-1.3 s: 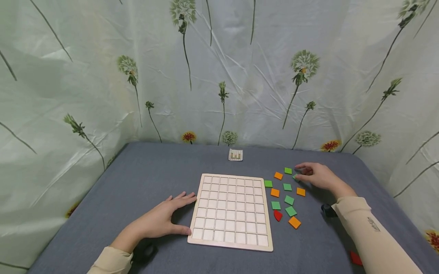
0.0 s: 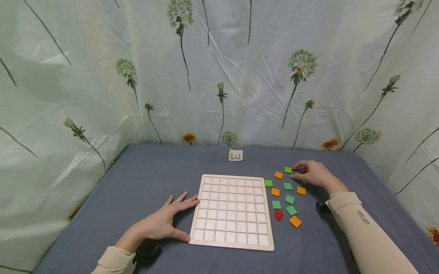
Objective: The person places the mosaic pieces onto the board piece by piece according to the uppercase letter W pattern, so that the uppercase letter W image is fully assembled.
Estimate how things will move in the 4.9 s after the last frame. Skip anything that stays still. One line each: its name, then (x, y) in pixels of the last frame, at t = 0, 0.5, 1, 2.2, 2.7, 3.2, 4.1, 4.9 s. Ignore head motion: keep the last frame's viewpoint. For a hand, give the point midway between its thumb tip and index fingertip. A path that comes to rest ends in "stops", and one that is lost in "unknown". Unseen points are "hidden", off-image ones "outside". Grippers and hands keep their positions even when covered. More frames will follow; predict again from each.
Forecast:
lime green square tile: (288, 170) (287, 169) (287, 170) (282, 168) (266, 177) (257, 188) (254, 195) (251, 197)
right hand: (292, 175) (290, 173) (290, 174) (283, 172) (269, 181) (259, 191) (256, 199) (253, 200)

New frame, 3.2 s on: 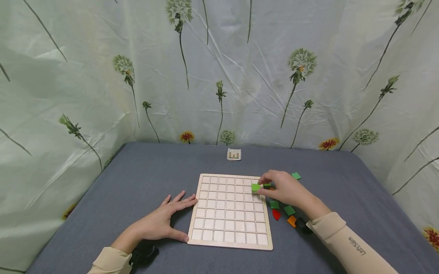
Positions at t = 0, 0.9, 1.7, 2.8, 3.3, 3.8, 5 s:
lime green square tile: (256, 187) (252, 195) (250, 197) stops
right hand: (257, 191) (254, 199) (251, 200) (250, 201) (258, 192) (277, 176) (279, 180)

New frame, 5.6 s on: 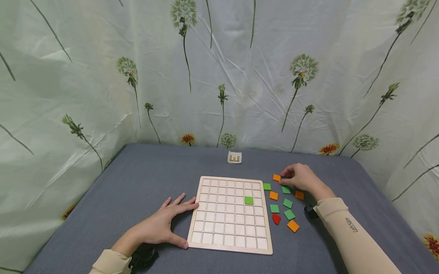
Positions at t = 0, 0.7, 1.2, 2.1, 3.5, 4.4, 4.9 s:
orange square tile: (276, 178) (277, 178) (276, 178) (279, 179) (262, 194) (252, 206) (250, 208)
right hand: (280, 182) (280, 182) (279, 181) (280, 183) (264, 198) (253, 210) (252, 211)

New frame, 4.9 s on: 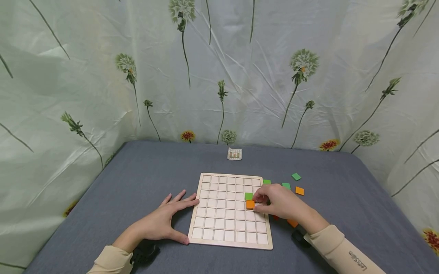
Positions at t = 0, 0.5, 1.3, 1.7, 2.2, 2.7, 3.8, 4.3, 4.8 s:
right hand: (253, 207) (252, 208) (251, 208) (254, 204) (277, 187) (285, 196) (286, 200) stops

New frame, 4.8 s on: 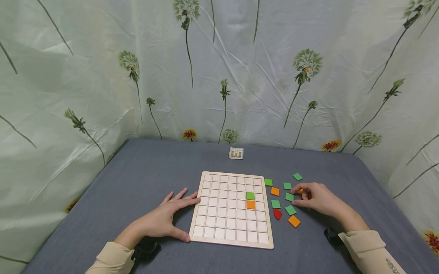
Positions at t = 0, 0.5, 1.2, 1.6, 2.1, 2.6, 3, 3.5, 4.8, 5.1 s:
mint green square tile: (289, 197) (290, 197) (289, 196) (284, 197) (274, 202) (262, 208) (255, 212) (251, 213) stops
right hand: (290, 202) (290, 202) (289, 201) (285, 201) (275, 207) (263, 213) (256, 216) stops

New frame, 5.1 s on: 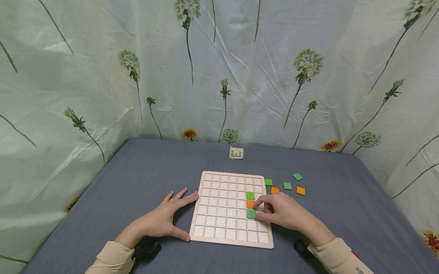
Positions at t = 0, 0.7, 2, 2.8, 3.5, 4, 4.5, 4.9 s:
red mosaic piece: (356, 255) (356, 255) (356, 255) (350, 251) (345, 247) (335, 242) (336, 240) (332, 236)
right hand: (253, 215) (274, 206) (318, 201) unknown

